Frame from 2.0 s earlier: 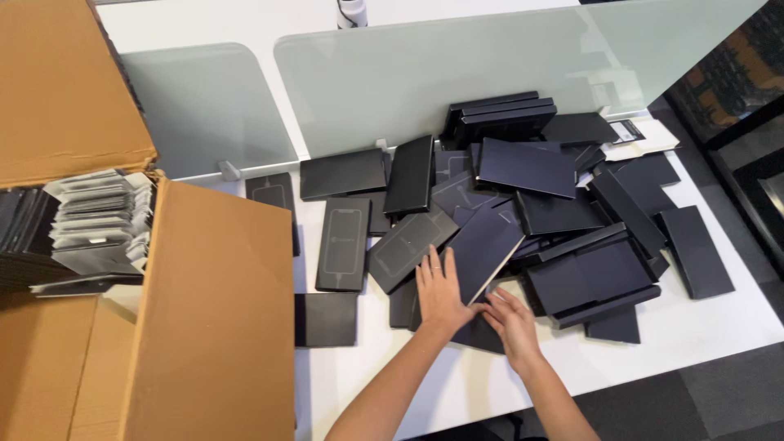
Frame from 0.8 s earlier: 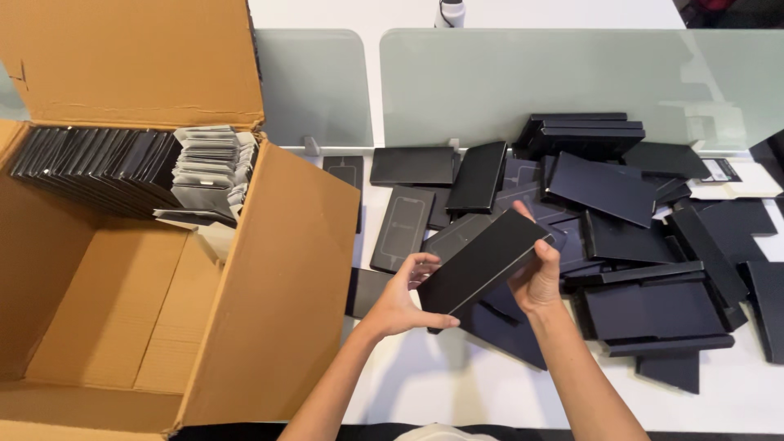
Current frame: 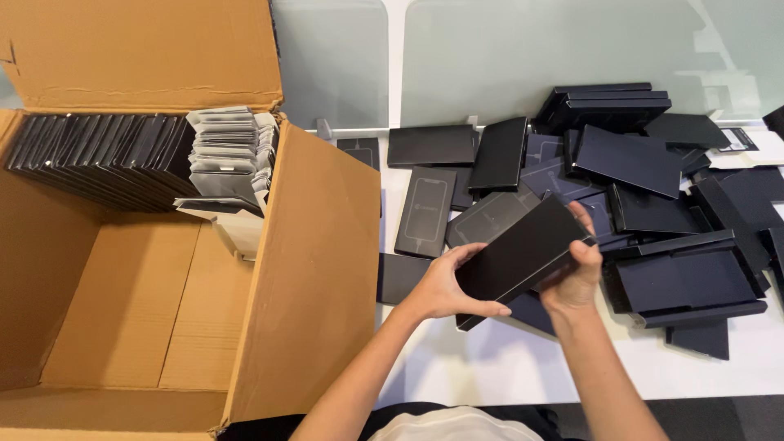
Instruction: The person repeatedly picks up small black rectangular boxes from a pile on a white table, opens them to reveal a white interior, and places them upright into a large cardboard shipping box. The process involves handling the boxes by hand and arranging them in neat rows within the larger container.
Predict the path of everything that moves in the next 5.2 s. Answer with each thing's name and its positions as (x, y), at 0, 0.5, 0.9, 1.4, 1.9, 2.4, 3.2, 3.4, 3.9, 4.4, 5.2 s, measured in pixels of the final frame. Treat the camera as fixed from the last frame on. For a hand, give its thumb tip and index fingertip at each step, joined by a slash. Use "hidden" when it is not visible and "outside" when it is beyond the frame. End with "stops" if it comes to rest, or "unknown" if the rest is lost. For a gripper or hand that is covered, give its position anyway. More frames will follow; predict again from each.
slim black box with phone outline: (523, 258) (544, 253) (532, 272) (544, 289) (477, 276) (467, 286) (465, 310) (467, 312) (471, 315) stops
left hand: (504, 313)/(489, 243) (505, 317)/(488, 253) (493, 337)/(473, 273) (483, 365)/(474, 274) (424, 274)/(431, 268) (438, 276)/(432, 252) (432, 290)/(438, 261) (442, 291)/(446, 252) (444, 320)/(481, 293) (459, 328)/(486, 302) (461, 317)/(471, 303)
right hand: (571, 241)/(572, 206) (575, 255)/(548, 210) (548, 282)/(531, 230) (645, 295)/(576, 235) (535, 302)/(531, 261) (500, 303)/(516, 266) (491, 309)/(485, 290) (487, 313)/(481, 294) (491, 314)/(487, 298) (493, 309)/(488, 295) (492, 314)/(493, 292)

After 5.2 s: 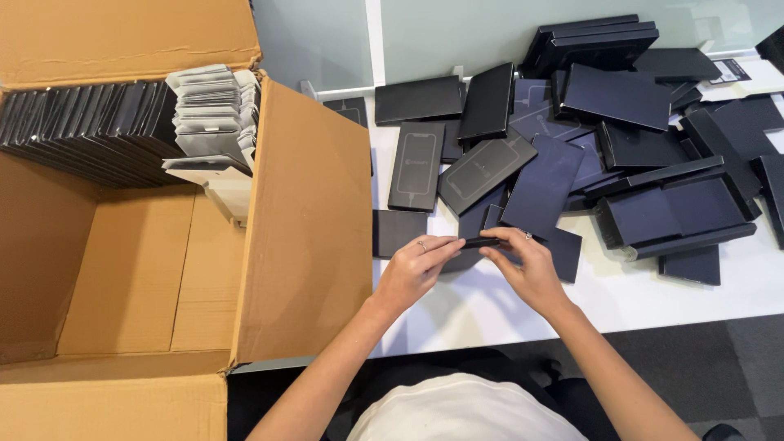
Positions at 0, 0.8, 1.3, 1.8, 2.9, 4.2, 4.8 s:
left hand: (452, 257)/(461, 241) (456, 259)/(457, 243) (446, 237)/(447, 227) (441, 243)/(459, 243) (446, 251)/(455, 238) (425, 243)/(439, 250) (437, 251)/(456, 227)
right hand: (483, 253)/(484, 232) (484, 254)/(484, 238) (495, 250)/(505, 230) (505, 246)/(494, 250) (500, 249)/(474, 267) (495, 266)/(465, 258) (513, 229)/(503, 221)

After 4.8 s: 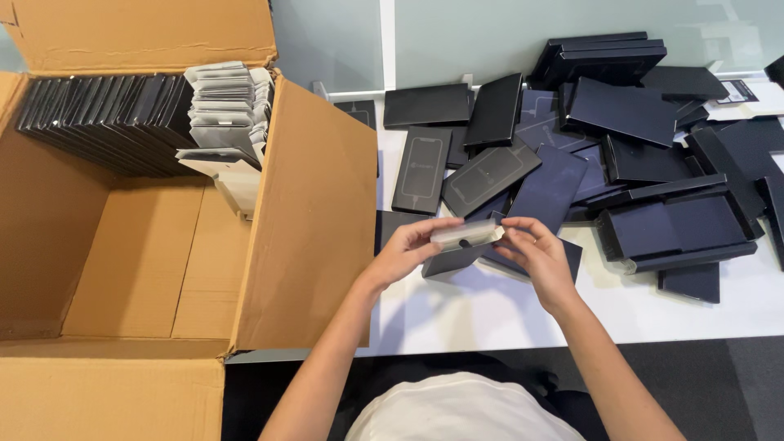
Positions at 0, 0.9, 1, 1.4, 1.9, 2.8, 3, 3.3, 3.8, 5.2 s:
slim black box with phone outline: (462, 249) (465, 252) (465, 252) (467, 253) (465, 202) (358, 87) (329, 64) (228, 5) (143, 41) (164, 108)
left hand: (437, 248)/(457, 226) (454, 248)/(455, 233) (455, 249)/(455, 234) (458, 265)/(459, 247) (462, 223)/(461, 202) (172, 100)/(154, 97) (167, 97)/(158, 97) (151, 94)/(161, 95) (145, 100)/(157, 98) (127, 171)/(162, 178)
right hand: (514, 231)/(504, 223) (497, 242)/(493, 231) (497, 242)/(493, 231) (502, 249)/(496, 238) (442, 234)/(466, 166) (325, 77)/(378, 4) (291, 52)/outside outside (87, 36)/outside (282, 106)/(273, 88)

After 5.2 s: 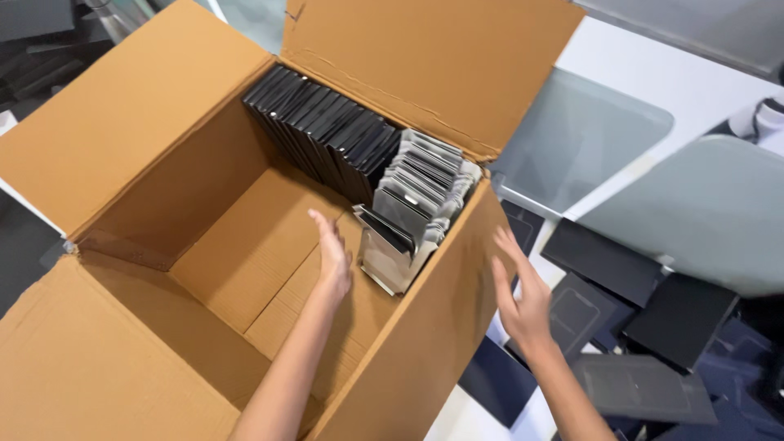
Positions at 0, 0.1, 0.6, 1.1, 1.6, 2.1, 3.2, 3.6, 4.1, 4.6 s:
slim black box: (489, 377) (489, 377) (489, 377) (511, 394) (533, 419) (539, 435) outside outside stops
left hand: (313, 215)/(328, 217) (321, 223)/(330, 224) (569, 400)/(567, 375) (520, 414)/(519, 372) outside/(548, 407) outside/(559, 430) (533, 405)/(525, 377) outside outside outside
right hand: (496, 262)/(497, 239) (532, 319)/(537, 295) (547, 434)/(569, 417) (545, 424)/(562, 415) outside outside outside outside outside outside

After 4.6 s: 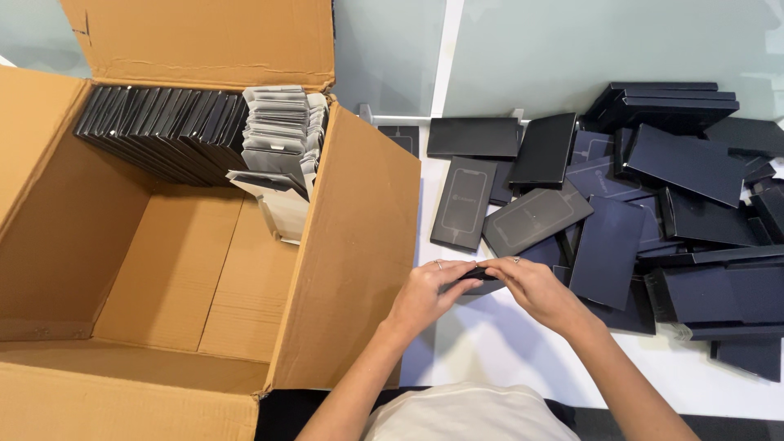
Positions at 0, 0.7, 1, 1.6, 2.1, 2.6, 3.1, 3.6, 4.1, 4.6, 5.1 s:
left hand: (475, 285)/(473, 266) (475, 279)/(469, 261) (474, 271)/(470, 259) (467, 260)/(469, 251) (467, 269)/(487, 268) (469, 285)/(487, 268) (458, 277)/(486, 267) (453, 270)/(484, 266) (465, 271)/(486, 265) (475, 281)/(488, 263) (476, 277)/(488, 263)
right hand: (495, 275)/(485, 263) (491, 282)/(492, 251) (500, 275)/(503, 251) (506, 270)/(520, 258) (523, 266)/(508, 272) (524, 275)/(494, 277) (523, 273)/(497, 287) (519, 270)/(488, 272) (518, 278)/(486, 279) (519, 279)/(491, 277) (525, 285)/(485, 280)

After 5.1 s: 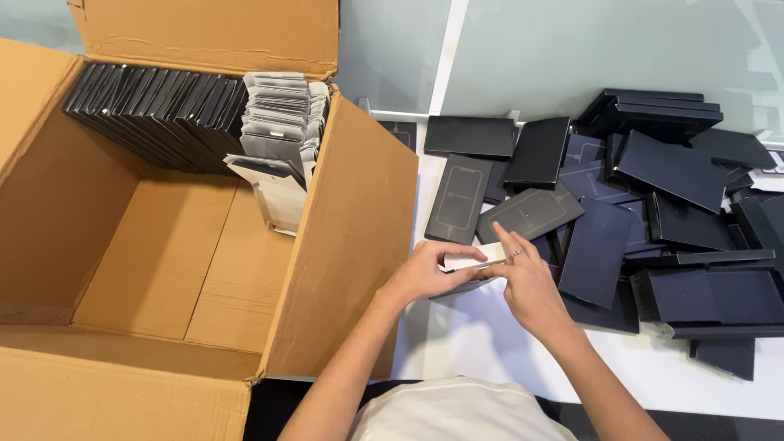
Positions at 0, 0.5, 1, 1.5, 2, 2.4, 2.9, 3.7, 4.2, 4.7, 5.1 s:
slim black box: (470, 272) (474, 270) (476, 271) (474, 274) (476, 275) (463, 268) (398, 146) (242, 9) (201, 6) (188, 39) (196, 82)
left hand: (471, 271)/(483, 258) (458, 262)/(467, 227) (468, 265)/(474, 245) (465, 268)/(466, 255) (461, 294)/(468, 268) (453, 266)/(455, 243) (319, 157)/(309, 119) (203, 112)/(188, 106) (182, 102)/(178, 87) (197, 117)/(172, 82) (202, 126)/(175, 85)
right hand: (518, 281)/(479, 276) (522, 252)/(508, 243) (509, 260)/(512, 253) (508, 264)/(505, 252) (511, 278)/(504, 266) (466, 277)/(486, 225) (377, 196)/(423, 98) (243, 28)/outside outside (176, 25)/outside (187, 88)/(173, 42)

